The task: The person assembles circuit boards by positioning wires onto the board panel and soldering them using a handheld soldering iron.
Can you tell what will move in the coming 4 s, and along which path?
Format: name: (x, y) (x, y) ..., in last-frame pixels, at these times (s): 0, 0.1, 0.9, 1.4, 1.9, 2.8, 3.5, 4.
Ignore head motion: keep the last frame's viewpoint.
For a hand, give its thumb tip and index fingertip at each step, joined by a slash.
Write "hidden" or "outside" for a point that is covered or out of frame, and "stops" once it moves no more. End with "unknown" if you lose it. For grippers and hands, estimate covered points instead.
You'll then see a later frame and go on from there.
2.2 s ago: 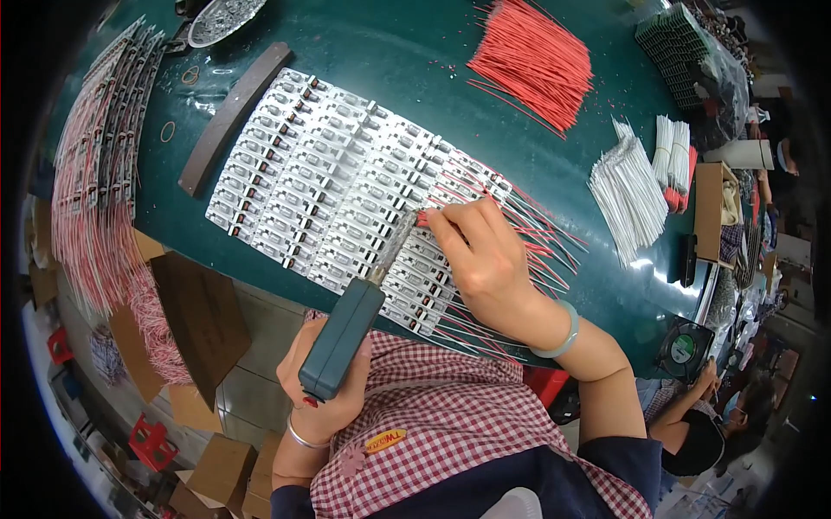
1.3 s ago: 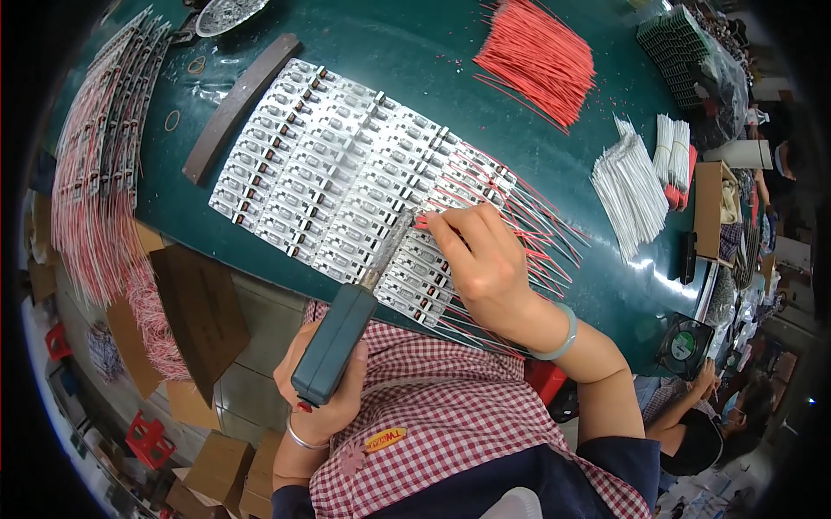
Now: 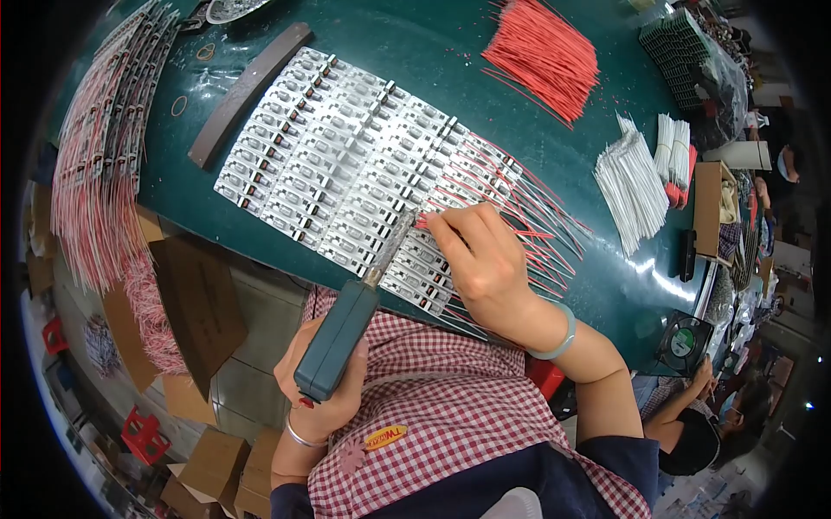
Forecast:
dark green soldering gun: (351, 313) (354, 311) (338, 323) (356, 310) (337, 320) (345, 321) (346, 327) (343, 330)
small bunch of red wires: (480, 227) (480, 228) (481, 231) (481, 230) (480, 229) (476, 238) stops
left hand: (358, 346)/(346, 327) (358, 345)/(347, 326) (351, 353)/(338, 335) (361, 342)/(351, 325) (352, 349)/(340, 331) (356, 354)/(344, 339) stops
right hand: (449, 246)/(437, 215) (446, 248)/(437, 216) (445, 245)/(440, 218) (447, 248)/(440, 216) (448, 247)/(442, 216) (443, 256)/(435, 222) stops

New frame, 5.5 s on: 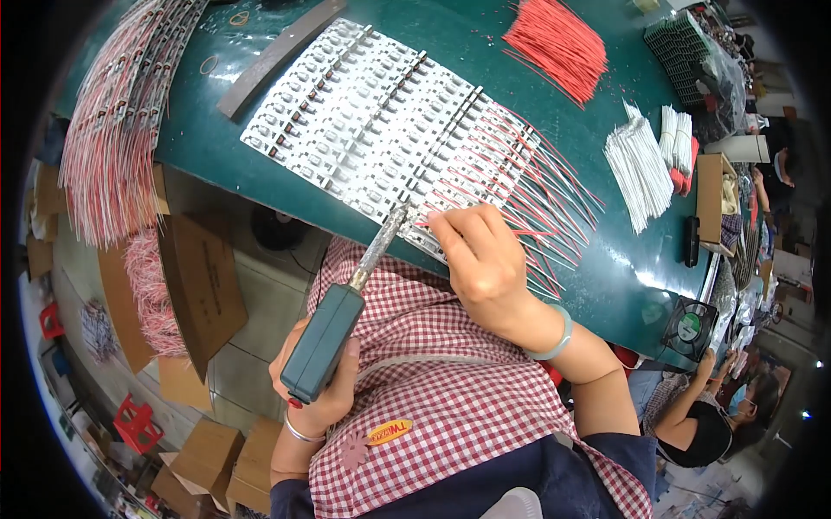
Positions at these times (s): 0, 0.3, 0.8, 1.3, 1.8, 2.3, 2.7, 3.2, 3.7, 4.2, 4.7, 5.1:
dark green soldering gun: (335, 315) (346, 311) (349, 306) (352, 305) (332, 317) (344, 314) (348, 310) (297, 317) (304, 314) (320, 303) (301, 317) (286, 289)
small bunch of red wires: (482, 227) (478, 228) (479, 225) (479, 225) (484, 224) (481, 231) (480, 230) (482, 231) (437, 208) (435, 209) hidden hidden
left hand: (348, 345)/(337, 326) (352, 344)/(343, 327) (352, 338)/(343, 325) (355, 336)/(345, 325) (345, 347)/(334, 328) (351, 345)/(343, 328) (352, 341)/(346, 330) (331, 345)/(303, 313) (329, 338)/(306, 312) (334, 331)/(323, 318) (334, 337)/(315, 315) (312, 317)/(292, 294)
right hand: (452, 242)/(437, 213) (448, 244)/(434, 216) (443, 243)/(437, 213) (444, 243)/(438, 211) (446, 243)/(438, 208) (449, 241)/(433, 219) (447, 241)/(433, 220) (446, 246)/(435, 220) (402, 211)/(388, 196) (402, 215)/(392, 195) (405, 222)/(396, 196) (531, 113)/(530, 99)

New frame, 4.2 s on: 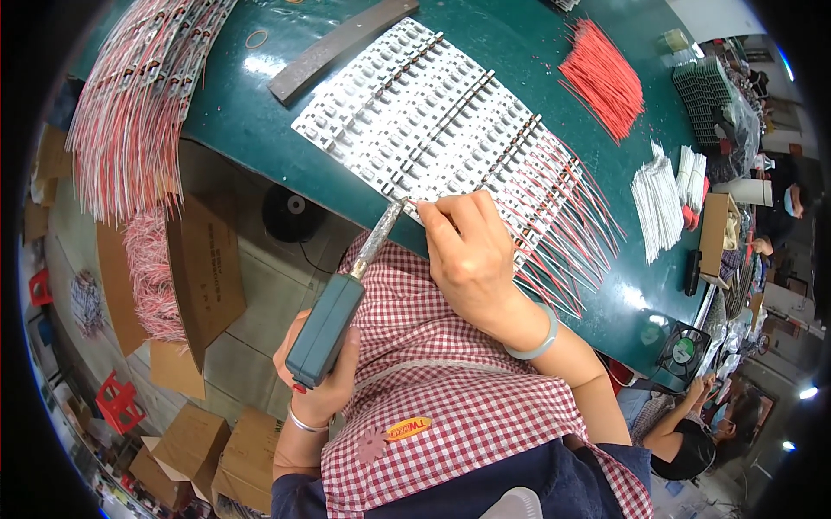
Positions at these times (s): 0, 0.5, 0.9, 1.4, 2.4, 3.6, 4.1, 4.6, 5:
dark green soldering gun: (338, 305) (316, 318) (303, 287) (305, 272) (315, 245) (431, 165) (412, 172) (414, 190) (421, 193)
small bunch of red wires: hidden hidden hidden (591, 98) (590, 101) (545, 147) (545, 150) stops
left hand: (349, 334)/(340, 321) (348, 339)/(331, 317) (328, 318)/(309, 294) (332, 305)/(315, 277) (349, 288)/(325, 246) (440, 208)/(425, 190) (429, 216)/(414, 197) (422, 231)/(408, 210) (423, 236)/(413, 216)
right hand: (433, 224)/(427, 204) (435, 231)/(431, 205) (562, 138)/(562, 125) (577, 90)/(574, 81) (577, 120)/(575, 115) (515, 153)/(508, 125) (515, 156)/(509, 128) stops

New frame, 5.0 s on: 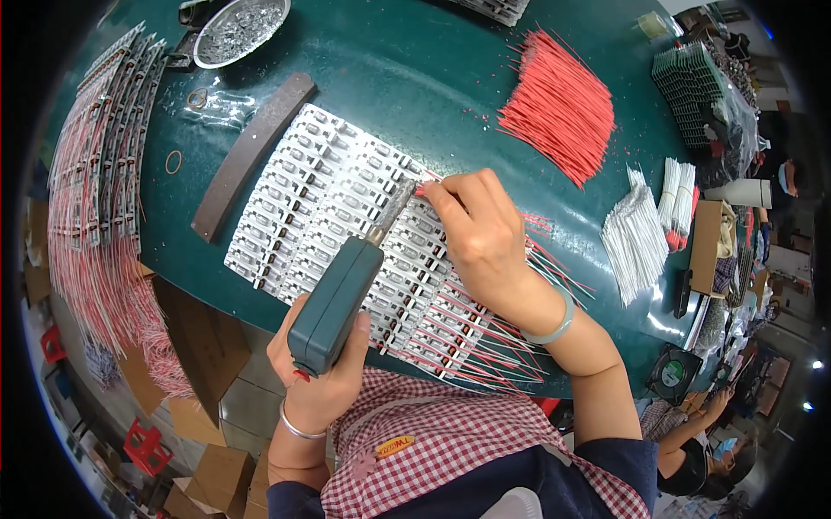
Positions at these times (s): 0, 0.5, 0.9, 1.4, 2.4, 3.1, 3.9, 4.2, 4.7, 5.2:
dark green soldering gun: (351, 276) (335, 284) (344, 282) (342, 285) (344, 296) (324, 309) (337, 307) (314, 314) (335, 304) (285, 314)
small bunch of red wires: (480, 204) (478, 206) (476, 208) (476, 209) (469, 223) (468, 231) (462, 235) stops
left hand: (358, 317)/(345, 303) (352, 322)/(337, 303) (355, 320)/(342, 302) (355, 323)/(341, 307) (351, 331)/(340, 318) (343, 343)/(328, 327) (348, 341)/(332, 329) (341, 353)/(320, 334) (347, 340)/(331, 328) (330, 353)/(294, 323)
right hand: (446, 211)/(431, 186) (440, 216)/(434, 190) (441, 217)/(433, 190) (438, 218)/(432, 191) (433, 231)/(425, 204) (434, 239)/(425, 211) (426, 244)/(418, 215) stops

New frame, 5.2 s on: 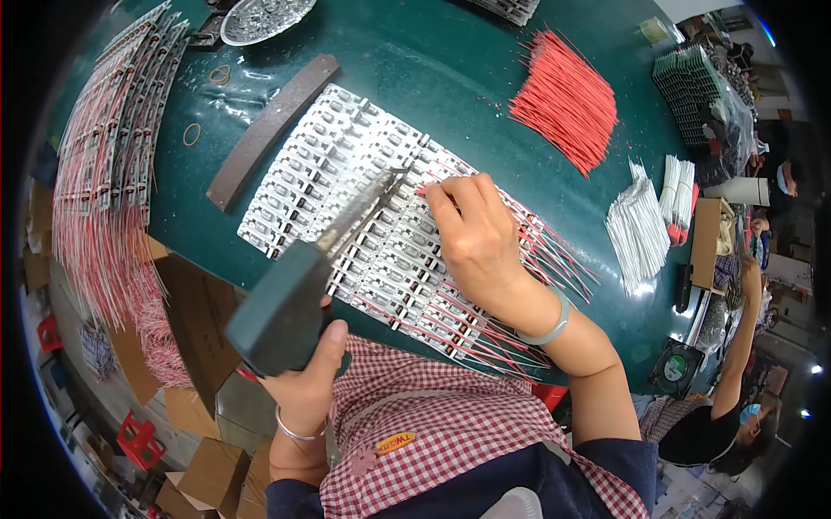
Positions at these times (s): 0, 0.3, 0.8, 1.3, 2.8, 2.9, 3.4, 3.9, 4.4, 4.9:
dark green soldering gun: (296, 279) (277, 274) (348, 256) (334, 267) (341, 292) (330, 297) (323, 309) (338, 302) (324, 310) (325, 316)
small bunch of red wires: (476, 210) (481, 209) (482, 198) (479, 198) (470, 223) (470, 223) (471, 230) (464, 231) (464, 230) (462, 240)
left hand: (339, 324)/(304, 290) (307, 328)/(285, 280) (369, 315)/(347, 281) (361, 314)/(340, 290) (356, 330)/(344, 315) (356, 337)/(340, 316) (348, 342)/(334, 325) (352, 340)/(339, 321) (349, 345)/(334, 327) (347, 349)/(333, 332)
right hand: (442, 213)/(437, 192) (448, 212)/(440, 187) (447, 204)/(436, 180) (443, 206)/(437, 180) (437, 228)/(428, 199) (436, 228)/(428, 199) (439, 231)/(426, 207) (431, 238)/(422, 209) (432, 237)/(423, 208) (434, 242)/(413, 219)

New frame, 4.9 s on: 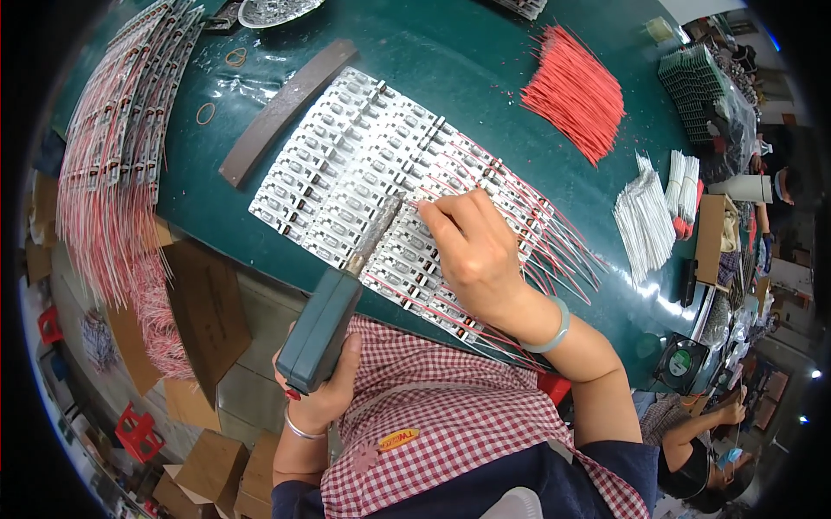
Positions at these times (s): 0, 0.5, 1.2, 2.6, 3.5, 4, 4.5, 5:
dark green soldering gun: (332, 302) (346, 295) (326, 310) (333, 274) (359, 243) (324, 254) (102, 142) (200, 203)
left hand: (354, 337)/(340, 318) (358, 333)/(345, 314) (350, 347)/(334, 329) (361, 323)/(337, 283) (376, 286)/(366, 274) (351, 295)/(332, 263) (176, 145)/(151, 123) (250, 229)/(216, 201)
right hand: (444, 229)/(425, 204) (437, 231)/(429, 202) (440, 233)/(426, 209) (462, 202)/(455, 184) (455, 167)/(462, 168) (457, 169)/(462, 168) (535, 124)/(543, 113) (556, 110)/(558, 106)

